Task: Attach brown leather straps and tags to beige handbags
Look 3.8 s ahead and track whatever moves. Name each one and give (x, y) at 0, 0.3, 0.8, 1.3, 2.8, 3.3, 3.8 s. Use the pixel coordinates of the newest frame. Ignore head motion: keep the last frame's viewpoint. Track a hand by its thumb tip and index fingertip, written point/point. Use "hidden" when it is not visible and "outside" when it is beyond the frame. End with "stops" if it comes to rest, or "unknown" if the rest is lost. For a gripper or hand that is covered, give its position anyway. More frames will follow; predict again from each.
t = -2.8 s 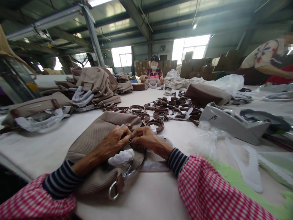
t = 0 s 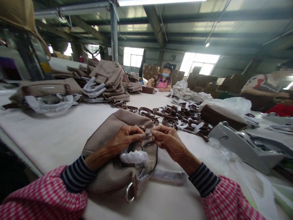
coiled brown leather strap: (166, 133) (166, 133) (166, 133) (166, 133) (153, 139) hidden hidden
left hand: (146, 135)/(143, 141) (146, 138)/(145, 142) (146, 141)/(145, 143) (146, 142)/(144, 146) (139, 136)/(138, 131) (150, 138)/(146, 129) (134, 142)/(150, 143)
right hand: (150, 131)/(152, 133) (148, 133)/(150, 137) (145, 138)/(148, 143) (145, 141)/(147, 147) (160, 155)/(158, 153) (142, 156)/(144, 151) (138, 159)/(137, 149)

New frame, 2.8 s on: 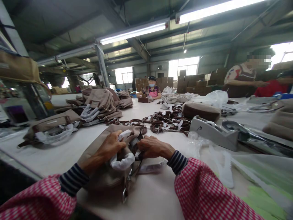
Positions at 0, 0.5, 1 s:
left hand: (124, 144)/(123, 140) (126, 142)/(126, 137) (120, 150)/(134, 148)
right hand: (143, 155)/(141, 154) (131, 161)/(132, 156) (127, 164)/(127, 156)

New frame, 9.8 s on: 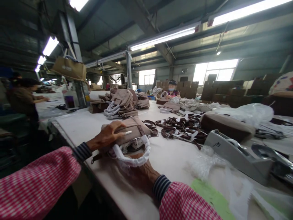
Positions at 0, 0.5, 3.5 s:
beige handbag with white-wrapped handles: (126, 137) (124, 134) (150, 134)
left hand: (124, 133)/(125, 128) (122, 114)/(122, 125) unknown

